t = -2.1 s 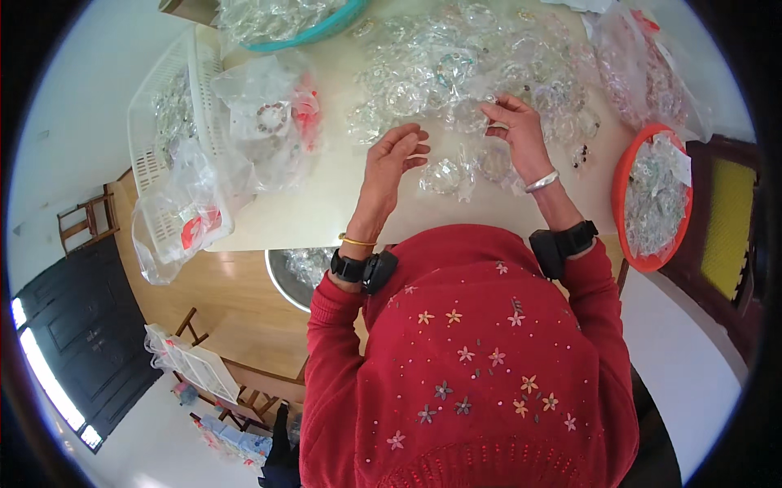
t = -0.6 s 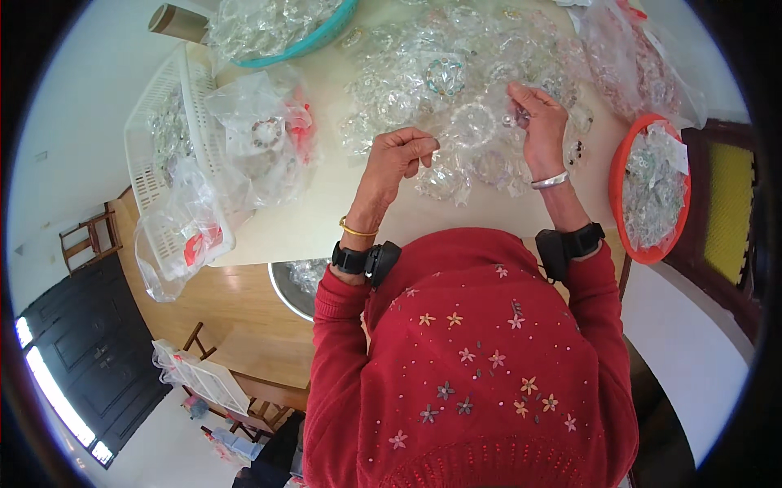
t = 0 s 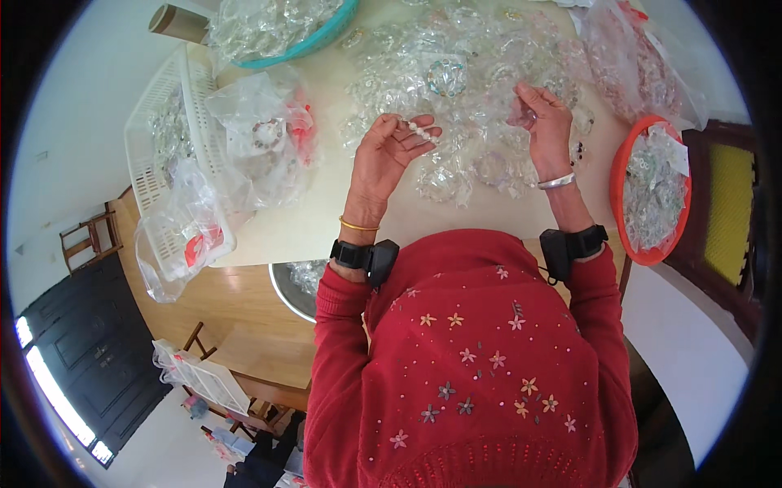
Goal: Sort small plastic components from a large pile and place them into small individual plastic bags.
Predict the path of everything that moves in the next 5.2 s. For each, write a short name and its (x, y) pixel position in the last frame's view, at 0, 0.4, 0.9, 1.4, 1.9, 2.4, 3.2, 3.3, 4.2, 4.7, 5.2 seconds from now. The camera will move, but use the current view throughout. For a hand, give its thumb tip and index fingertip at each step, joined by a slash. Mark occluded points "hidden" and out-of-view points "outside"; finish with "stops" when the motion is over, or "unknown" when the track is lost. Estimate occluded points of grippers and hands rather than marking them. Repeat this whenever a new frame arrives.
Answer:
white bead bracelet: (419, 129) (417, 135) (414, 142) (356, 152) (345, 224) (299, 243) hidden hidden (362, 240) (371, 240) (411, 184)
small clear plastic bag: (516, 110) (484, 112) (458, 127) (410, 139) (404, 235) (375, 224) (366, 223) (365, 223) (365, 213) (371, 203) (453, 162)
left hand: (399, 120)/(403, 126) (415, 132)/(425, 131) (408, 140)/(417, 141) (375, 175)/(375, 169) (369, 249)/(373, 245) (327, 254)/(323, 246) (362, 244)/(363, 240) (356, 243)/(353, 240) (350, 232)/(352, 224) (364, 227)/(372, 221) (420, 173)/(431, 156)
right hand: (523, 87)/(518, 88) (498, 96)/(494, 92) (476, 99)/(477, 112) (450, 138)/(446, 126) (439, 257)/(363, 220) (398, 224)/(398, 218) (389, 221)/(396, 206) (385, 220)/(387, 209) (398, 220)/(379, 209) (396, 198)/(396, 194) (457, 179)/(451, 165)

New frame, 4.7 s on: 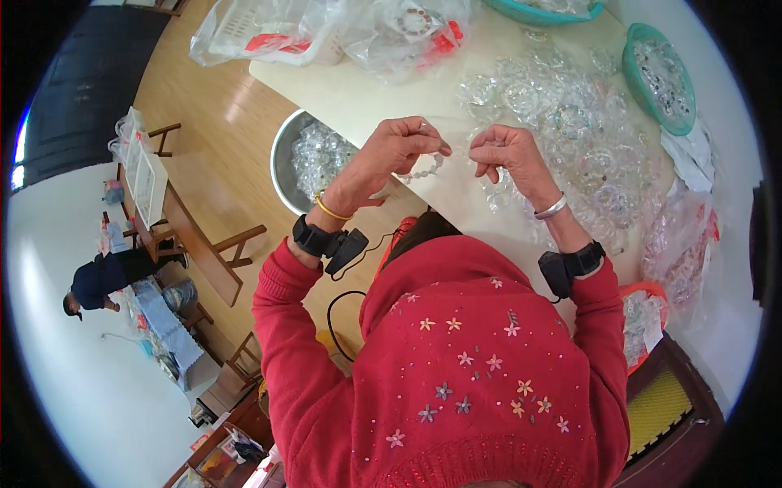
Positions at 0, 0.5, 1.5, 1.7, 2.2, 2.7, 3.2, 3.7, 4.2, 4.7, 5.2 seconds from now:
white bead bracelet: (422, 162) (498, 161) hidden hidden hidden hidden (574, 155) (572, 224) (558, 273) (531, 285) (542, 294)
small clear plastic bag: (455, 137) (529, 173) (498, 222) (502, 227) (509, 248) (534, 248) (574, 239) (585, 238) (580, 286) (547, 286) (554, 305)
left hand: (434, 146)/(443, 148) (507, 154)/(522, 154) (493, 215)/(504, 228) (490, 218)/(499, 231) (505, 247)/(512, 259) (535, 244)/(542, 254) (570, 172)/(587, 161) (565, 221)/(584, 227) (553, 254)/(563, 248) (544, 281)/(554, 281) (544, 300)/(552, 295)
right hand: (474, 152)/(474, 151) (521, 186)/(523, 174) (482, 231)/(490, 213) (482, 235)/(491, 218) (483, 247)/(492, 242) (514, 252)/(523, 238) (561, 237)/(574, 227) (566, 239)/(583, 225) (562, 279)/(577, 272) (528, 290)/(541, 280) (536, 303)/(546, 292)

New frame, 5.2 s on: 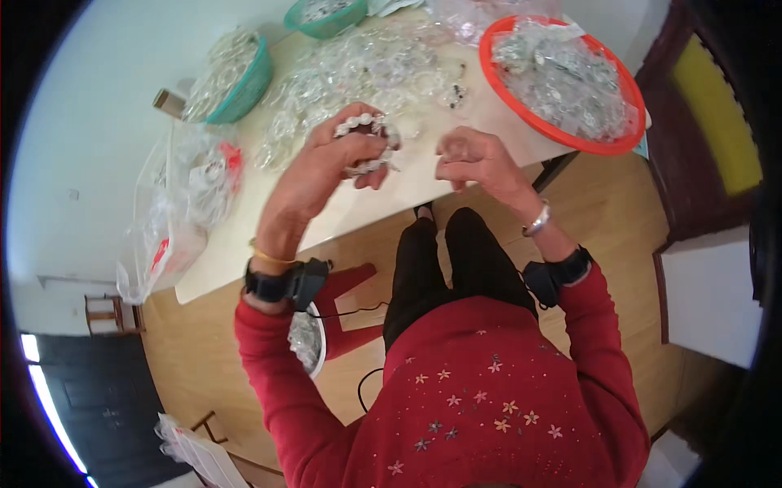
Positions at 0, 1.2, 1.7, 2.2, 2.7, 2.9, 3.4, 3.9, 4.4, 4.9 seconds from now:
white bead bracelet: (367, 144) (433, 215) (382, 192) (353, 147) (378, 156) (379, 166) (381, 175) (378, 183) stops
small clear plastic bag: (455, 149) (459, 196) (437, 186) (417, 190) (416, 196) (416, 193) (415, 196) (411, 198) stops
left hand: (369, 142)/(382, 133) (430, 209)/(448, 202) (389, 196)/(405, 181) (367, 145)/(377, 140) (373, 155)/(377, 144) (373, 159)/(378, 151) (373, 171)/(377, 158) (371, 172)/(382, 153) (369, 166)/(373, 130) (373, 173)/(379, 153)
right hand: (440, 173)/(437, 158) (462, 248)/(442, 219) (441, 232)/(429, 208) (419, 230)/(405, 211) (415, 229)/(400, 211) (413, 226)/(401, 205) (411, 228)/(398, 208) (405, 228)/(390, 208) (395, 214)/(387, 196) (403, 212)/(387, 192)

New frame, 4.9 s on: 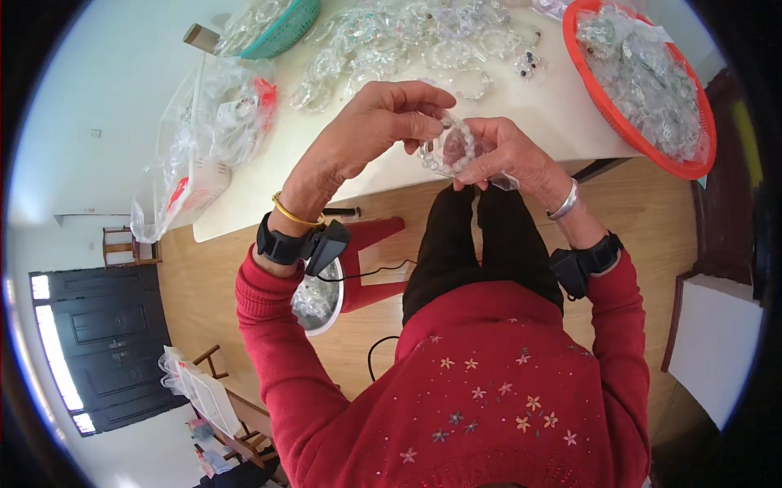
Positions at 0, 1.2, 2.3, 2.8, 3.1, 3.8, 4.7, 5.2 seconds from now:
white bead bracelet: (446, 145) (442, 150) (449, 131) (449, 125) (453, 124) (458, 123) (451, 109) (468, 105)
small clear plastic bag: (470, 159) (444, 146) (448, 121) (449, 120) (453, 118) (457, 117) (451, 109) (466, 104)
left hand: (442, 127)/(451, 106) (430, 104)/(436, 80) (425, 115)/(428, 108) (424, 104)/(429, 91) (430, 105)/(439, 85) (441, 99)/(445, 74) (419, 80)/(427, 88) (440, 111)/(434, 108)
right hand: (465, 178)/(448, 151) (450, 170)/(433, 144) (453, 127)/(442, 115) (457, 108)/(445, 109) (452, 106)/(449, 106) (462, 108)/(455, 102) (478, 85)/(475, 79) (486, 89)/(478, 86)

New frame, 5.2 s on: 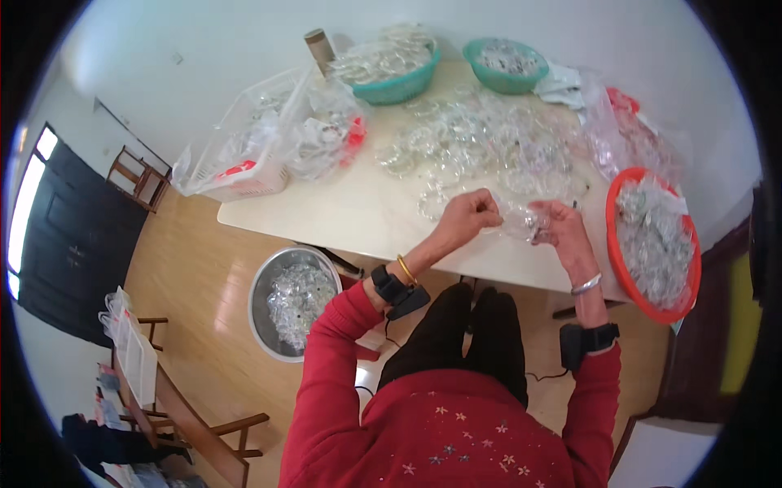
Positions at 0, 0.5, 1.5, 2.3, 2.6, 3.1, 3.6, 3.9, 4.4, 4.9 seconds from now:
green 50-yuan banknote: (676, 326) (676, 326) (676, 326) (655, 326) (566, 336) (529, 322) (521, 295) (517, 290) (508, 290) (500, 302)
left hand: (498, 219)/(496, 215) (497, 219)/(503, 204) (405, 70)/(413, 66) (525, 258)/(531, 254) (550, 326)/(553, 323) (509, 322)/(513, 322) (504, 302)/(506, 279) (501, 301)/(500, 264) (496, 304)/(501, 281) (492, 286)/(497, 283)
right hand: (538, 215)/(533, 210) (530, 193)/(530, 198) (623, 317)/(620, 311) (661, 323)/(662, 320) (561, 332)/(563, 325) (549, 299)/(546, 292) (537, 309)/(568, 274) (537, 304)/(550, 274) (525, 298)/(528, 280) (521, 282)/(518, 278)

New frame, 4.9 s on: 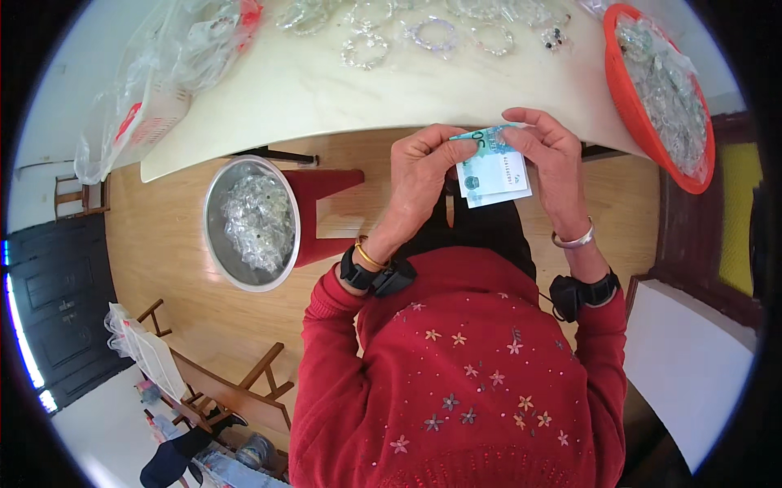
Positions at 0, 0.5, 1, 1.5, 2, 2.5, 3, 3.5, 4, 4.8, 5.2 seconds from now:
green 50-yuan banknote: (491, 165) (486, 156) (476, 172) (476, 186) (424, 78) (352, 2) outside (204, 48) (239, 191) (257, 247) (271, 283)
left hand: (470, 143)/(475, 138) (465, 143)/(472, 142) (467, 140)/(472, 140) (448, 144)/(450, 140) (419, 90)/(427, 83) (369, 23)/(386, 37) (310, 24)/(319, 40) (259, 46)/(278, 48) (277, 204)/(280, 209) (316, 269)/(314, 232) (314, 299)/(304, 263)
right hand: (509, 133)/(503, 129) (504, 135)/(497, 138) (488, 146)/(481, 147) (494, 155)/(486, 151) (463, 89)/(458, 87) (423, 39)/(417, 40) (339, 6)/(329, 7) (273, 41)/(278, 53) (280, 170)/(294, 168) (244, 185)/(259, 188) (245, 210)/(257, 215)

